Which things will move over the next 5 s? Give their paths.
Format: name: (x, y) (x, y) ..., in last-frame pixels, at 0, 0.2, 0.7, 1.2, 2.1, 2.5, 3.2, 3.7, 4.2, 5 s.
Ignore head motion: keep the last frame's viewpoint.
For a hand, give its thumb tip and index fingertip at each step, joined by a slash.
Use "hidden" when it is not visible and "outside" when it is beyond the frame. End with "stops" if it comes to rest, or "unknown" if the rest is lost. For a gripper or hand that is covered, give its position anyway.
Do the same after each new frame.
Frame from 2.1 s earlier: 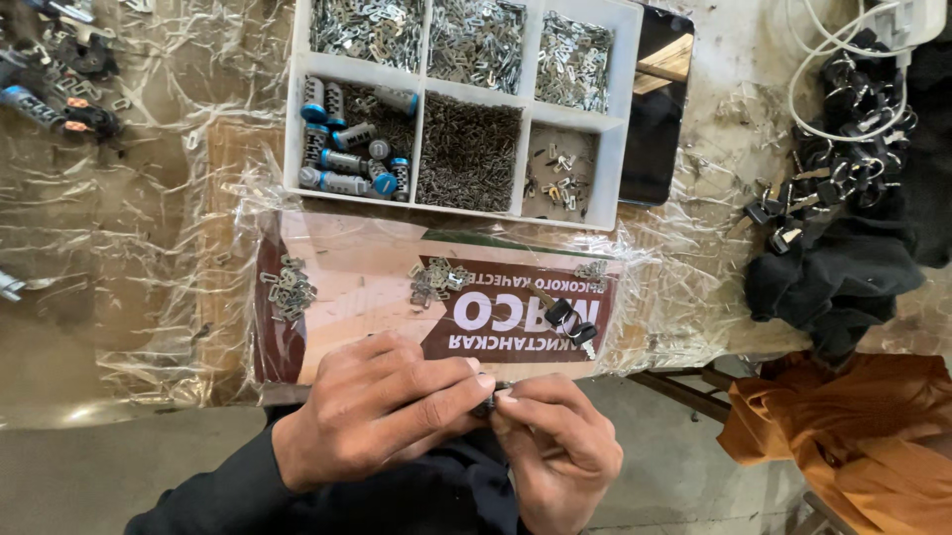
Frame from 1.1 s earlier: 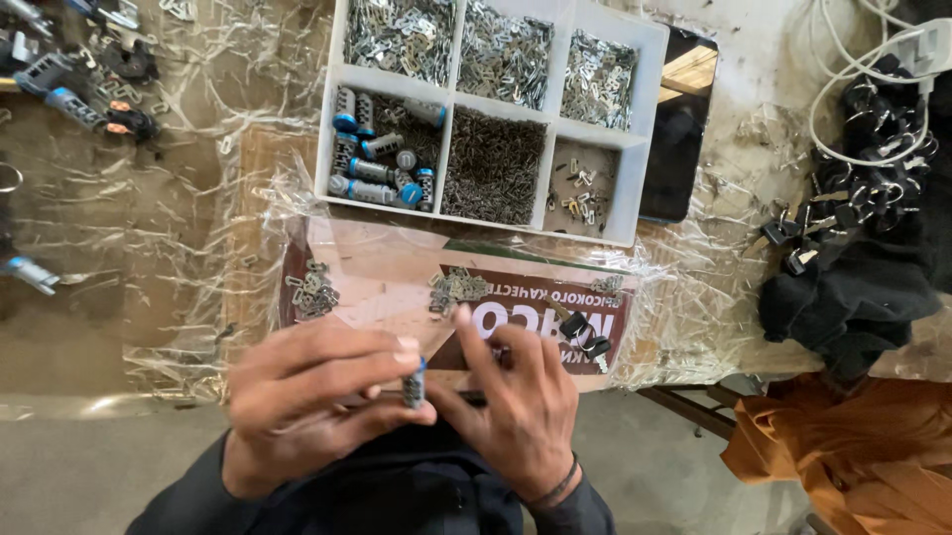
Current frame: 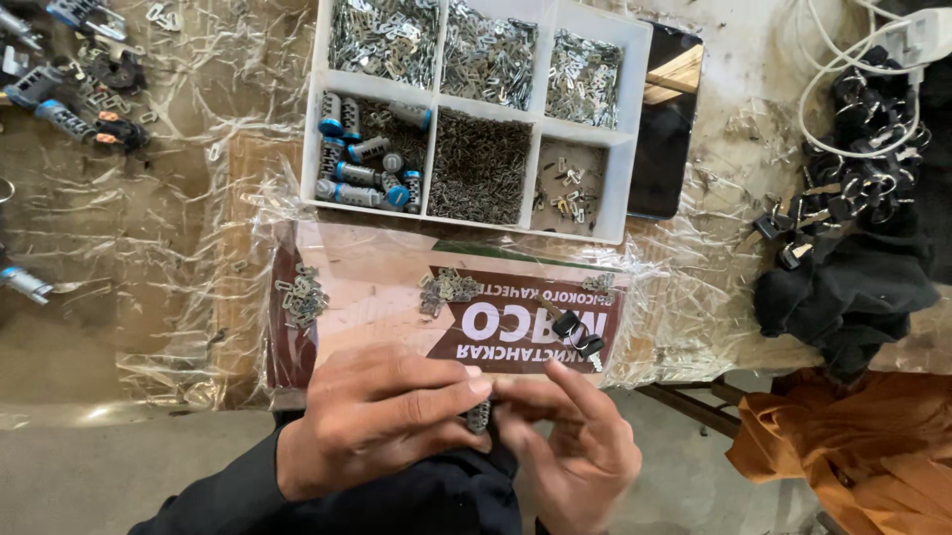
grey lock cylinder with blue end: (478, 412) (475, 400) (470, 375) (472, 391) hidden hidden hidden hidden hidden hidden
pair of black-headed keys on a ring: (576, 333) (576, 333) (549, 361) (521, 393) hidden hidden hidden hidden hidden hidden
left hand: (475, 442)/(479, 383) (465, 416)/(496, 379) (446, 384)/(467, 363) (460, 396)/(470, 371) (372, 348)/(335, 305) (385, 323)/(311, 238) (380, 170)/(392, 136) (336, 145)/(359, 116) (348, 164)/(382, 125) (453, 287)/(474, 265)
right hand: (504, 419)/(531, 375) (496, 404)/(512, 379) (558, 377)/(571, 363) (515, 397)/(532, 375) (606, 250)/(654, 137) (496, 366)/(503, 331) (492, 364)/(495, 340) (456, 332)/(473, 313) (447, 305)/(463, 295) (475, 308)/(485, 289)

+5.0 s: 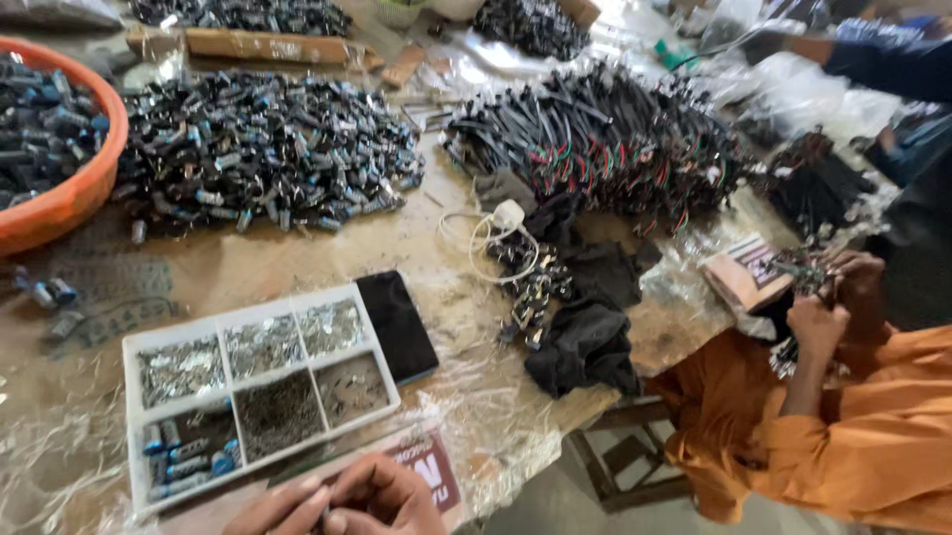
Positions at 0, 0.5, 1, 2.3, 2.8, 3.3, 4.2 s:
grey lock cylinder with blue end: (323, 519) (302, 452) (270, 408) (271, 426) (276, 436) (279, 439) hidden
left hand: (323, 515)/(326, 484) (306, 471)/(277, 434) (283, 427)/(258, 381) (299, 439)/(261, 398) (309, 442)/(275, 406) (307, 441)/(280, 410) (304, 438)/(287, 405)
right hand: (335, 516)/(339, 496) (351, 437)/(352, 409) (301, 408)/(297, 388) (314, 398)/(317, 408) (318, 410)/(316, 422) (314, 430)/(320, 425) (335, 424)/(330, 423)

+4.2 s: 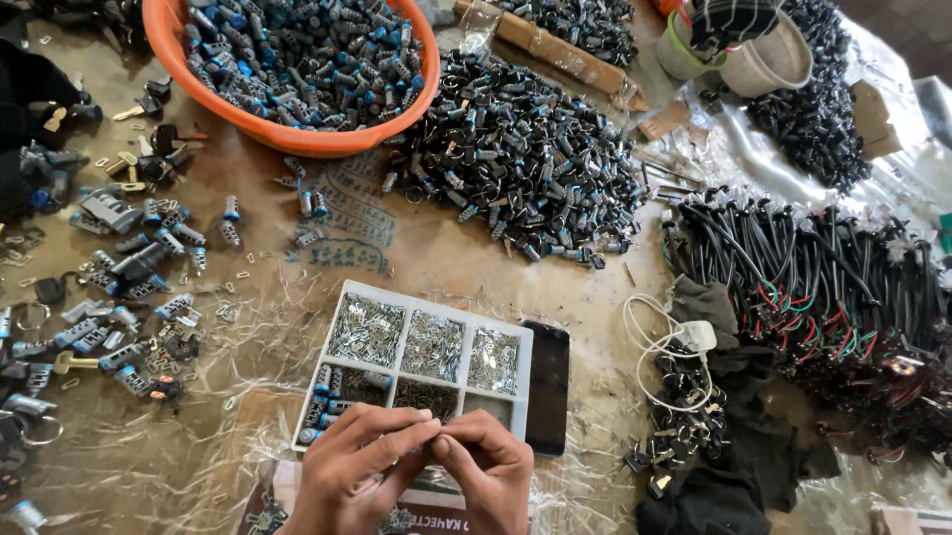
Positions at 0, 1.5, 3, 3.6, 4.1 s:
left hand: (424, 452)/(432, 422) (423, 454)/(415, 409) (415, 447)/(413, 405) (423, 446)/(420, 411) (420, 450)/(419, 414)

